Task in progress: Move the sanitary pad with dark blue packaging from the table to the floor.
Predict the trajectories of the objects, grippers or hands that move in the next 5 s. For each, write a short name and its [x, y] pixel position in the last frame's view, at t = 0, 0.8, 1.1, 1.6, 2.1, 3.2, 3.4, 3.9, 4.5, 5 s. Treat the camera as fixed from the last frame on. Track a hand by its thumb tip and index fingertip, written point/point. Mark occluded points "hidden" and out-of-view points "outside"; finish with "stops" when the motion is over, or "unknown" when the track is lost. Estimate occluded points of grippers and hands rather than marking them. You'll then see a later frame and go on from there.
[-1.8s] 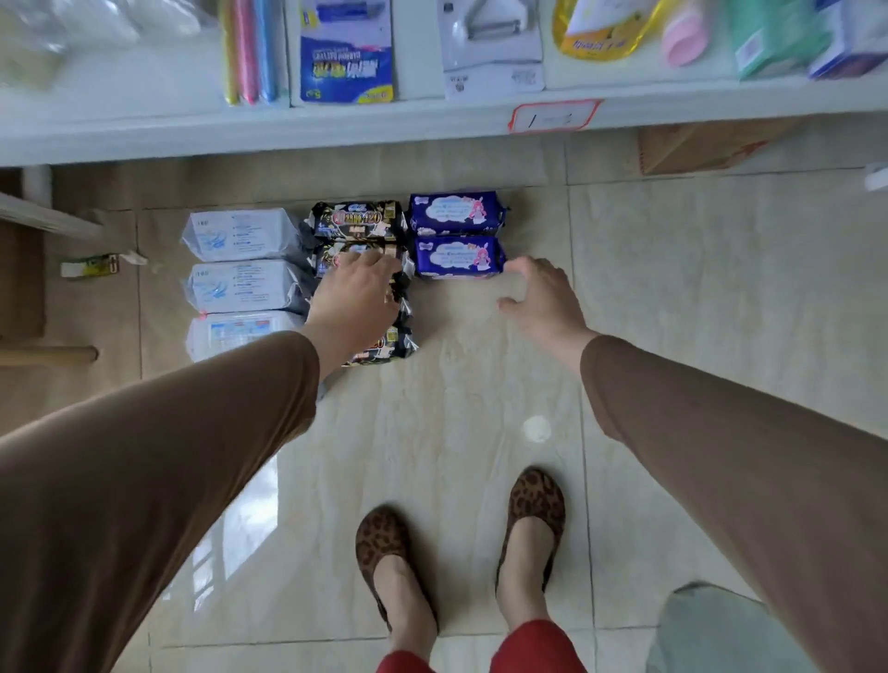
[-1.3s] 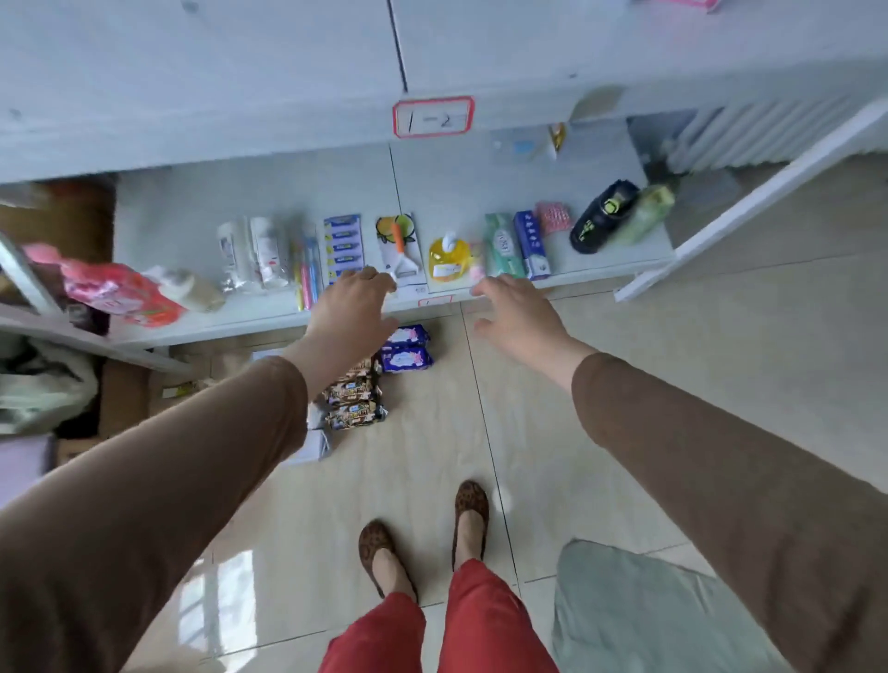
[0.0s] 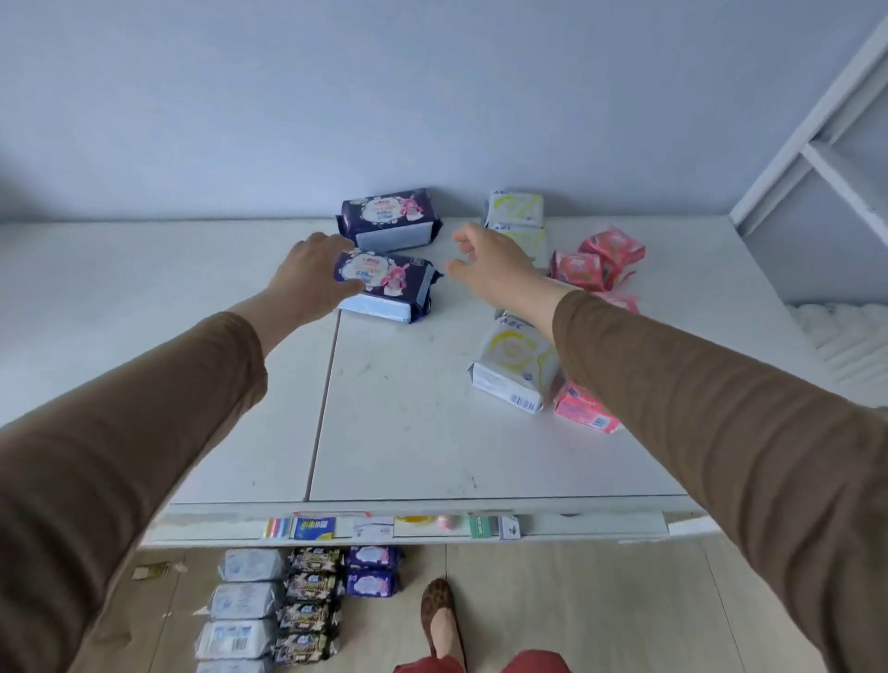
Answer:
dark blue sanitary pad pack: [386, 283] [378, 292] [368, 301] [242, 450] outside [369, 636] [372, 617] stops
dark blue sanitary pad pack: [388, 218] [383, 219] [389, 217] [369, 374] outside outside outside [369, 657] [367, 647] [367, 647]
left hand: [359, 286]/[349, 250] [365, 299]/[360, 258] [348, 311]/[338, 286] [201, 472]/[197, 436] outside [346, 651]/[355, 621] [353, 633]/[356, 604] [339, 633]/[346, 607] outside/[331, 654] outside
right hand: [449, 261]/[456, 240] [382, 220]/[408, 214] [401, 225]/[424, 209] [407, 393]/[426, 351] outside outside outside [384, 671]/[389, 647] outside/[406, 654] outside

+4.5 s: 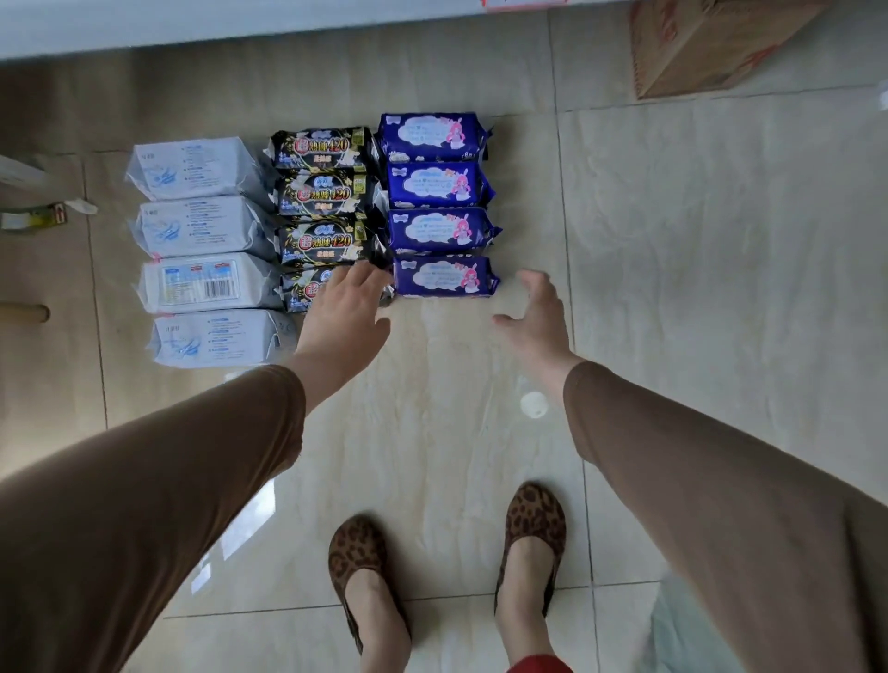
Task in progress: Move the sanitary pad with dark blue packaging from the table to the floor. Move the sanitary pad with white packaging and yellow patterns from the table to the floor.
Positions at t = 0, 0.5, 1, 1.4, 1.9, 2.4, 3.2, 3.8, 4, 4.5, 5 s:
white and yellow sanitary pad pack: hidden hidden hidden hidden hidden hidden hidden hidden outside [557, 147] [534, 130]
white and yellow sanitary pad pack: hidden hidden hidden hidden hidden hidden hidden hidden outside [622, 231] [572, 220]

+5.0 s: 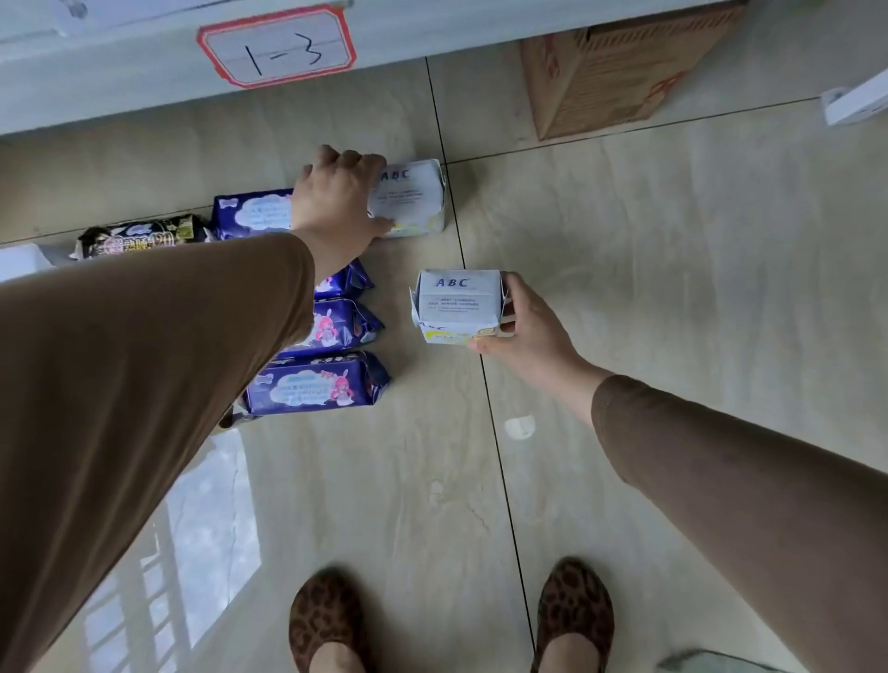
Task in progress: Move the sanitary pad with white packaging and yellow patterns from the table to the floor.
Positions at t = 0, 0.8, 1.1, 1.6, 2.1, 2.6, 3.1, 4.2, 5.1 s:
white and yellow sanitary pad pack: [459, 305] [416, 251] stops
left hand: [385, 222]/[375, 168] [335, 289]/[337, 235] [331, 321]/[324, 260] unknown
right hand: [471, 345]/[484, 287] [440, 285]/[445, 239] [466, 312]/[478, 237] unknown

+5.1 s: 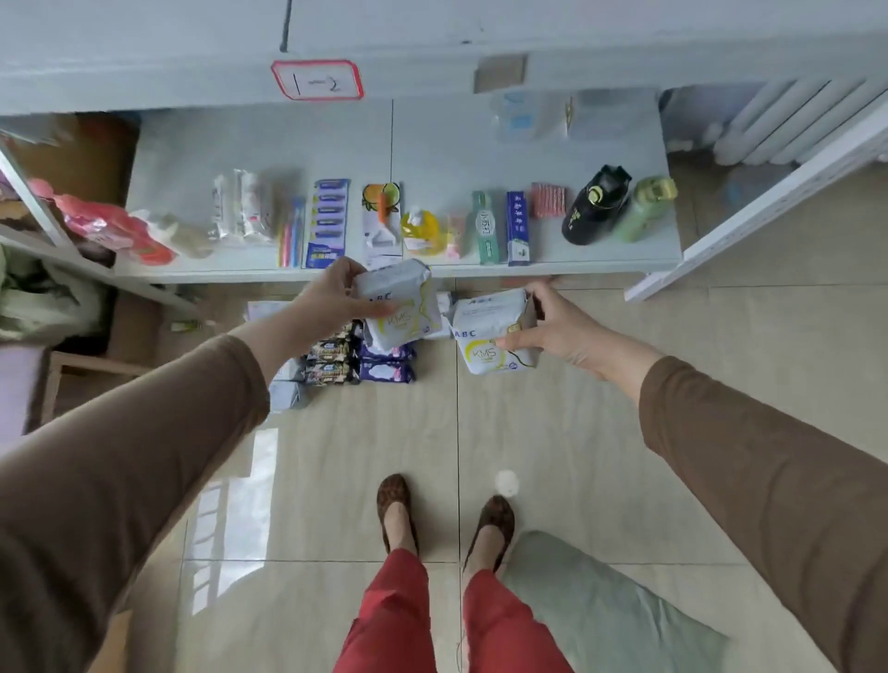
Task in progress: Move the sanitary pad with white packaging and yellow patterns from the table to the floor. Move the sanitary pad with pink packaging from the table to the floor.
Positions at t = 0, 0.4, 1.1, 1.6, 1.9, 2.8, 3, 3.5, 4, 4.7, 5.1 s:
white and yellow sanitary pad pack: [398, 303] [424, 372] [436, 349] stops
white and yellow sanitary pad pack: [494, 330] [469, 394] [451, 403] [439, 379] [435, 373] stops
pink sanitary pad pack: outside outside outside outside outside outside outside outside outside outside [514, 58]
pink sanitary pad pack: outside outside outside outside outside outside outside outside outside outside [634, 149]
left hand: [396, 315]/[370, 288] [421, 386]/[413, 360] [428, 360]/[426, 338] [409, 379]/[413, 359] [409, 387]/[411, 368] [493, 309]/[489, 262] [533, 195]/[527, 128] outside outside outside [527, 41]/[496, 53]
right hand: [498, 346]/[508, 305] [470, 410]/[485, 384] [456, 419]/[464, 397] [447, 394]/[452, 373] [444, 389]/[455, 366] [550, 313]/[551, 278] [610, 200]/[616, 158] outside outside outside [649, 131]/[642, 119]

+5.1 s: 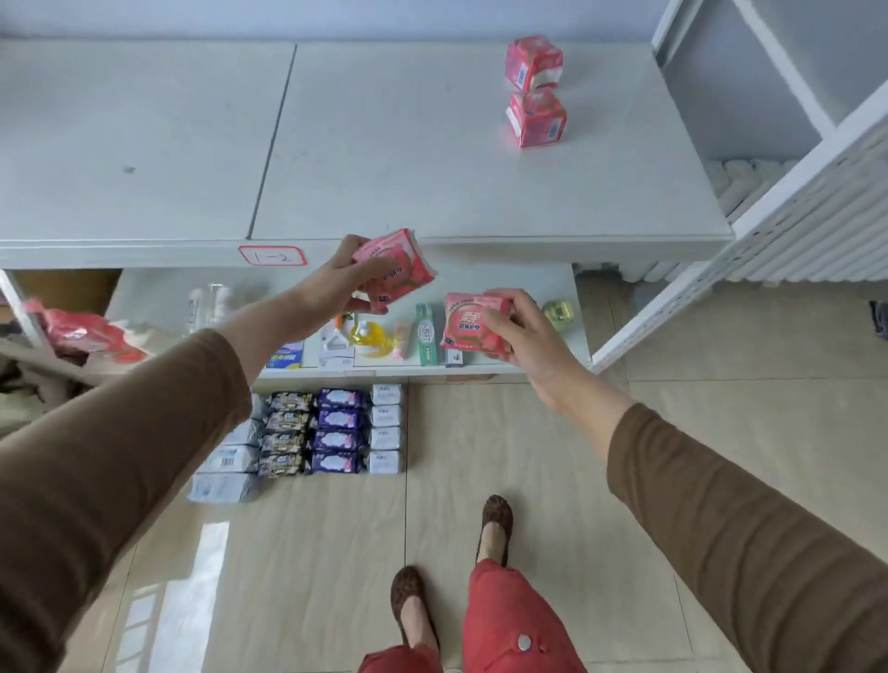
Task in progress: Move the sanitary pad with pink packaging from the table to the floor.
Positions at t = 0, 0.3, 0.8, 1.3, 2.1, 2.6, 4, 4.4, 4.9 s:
pink sanitary pad pack: [394, 266] [391, 380] [412, 430] [421, 400] stops
pink sanitary pad pack: [476, 322] [469, 412] [447, 452] [434, 441] [423, 419] [422, 412] stops
left hand: [395, 266]/[384, 261] [384, 373]/[383, 374] [414, 438]/[407, 424] [416, 406]/[414, 391] [400, 414]/[402, 401] [392, 436]/[394, 421] [506, 170]/[497, 137] [512, 61]/[489, 59] [543, 58]/[521, 39]
right hand: [481, 314]/[481, 302] [470, 418]/[483, 399] [447, 464]/[456, 442] [438, 454]/[442, 437] [426, 431]/[431, 414] [426, 429]/[435, 410] [565, 158]/[572, 137] [541, 90]/[551, 91] [537, 124]/[545, 92]

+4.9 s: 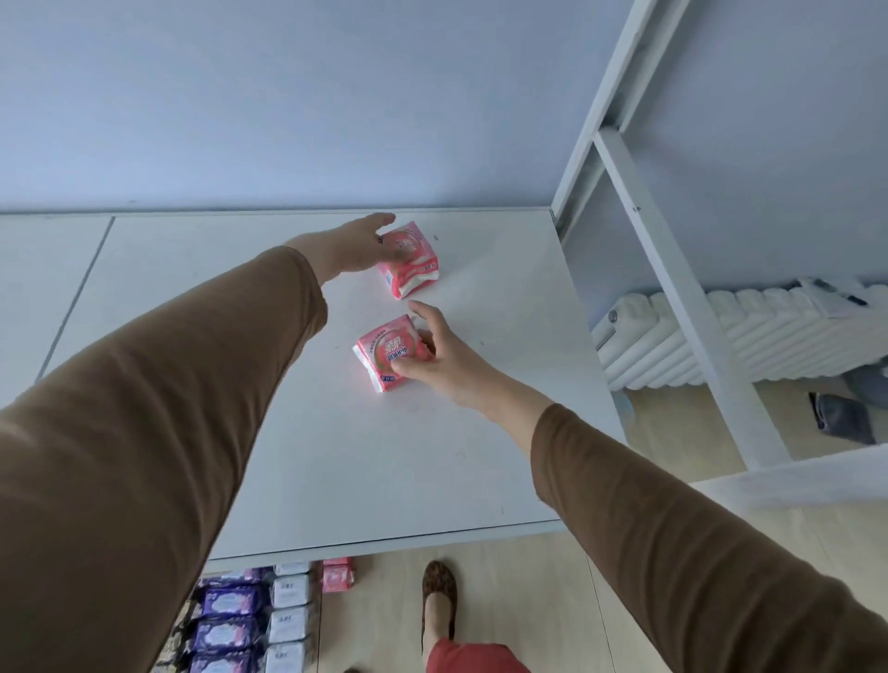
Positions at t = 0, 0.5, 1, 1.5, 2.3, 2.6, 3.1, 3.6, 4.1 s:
pink sanitary pad pack: [408, 258] [357, 347] outside outside [339, 612] stops
pink sanitary pad pack: [391, 352] [379, 482] outside outside outside [341, 665] [339, 637] stops
left hand: [412, 255]/[391, 220] [372, 363]/[353, 325] outside/[222, 647] outside [327, 623]/[324, 601] [331, 620]/[322, 593] [296, 671]/[295, 646] outside outside
right hand: [394, 364]/[409, 309] [378, 492]/[392, 436] outside outside outside/[358, 658] outside/[356, 648] [349, 647]/[353, 616] outside/[339, 661] outside

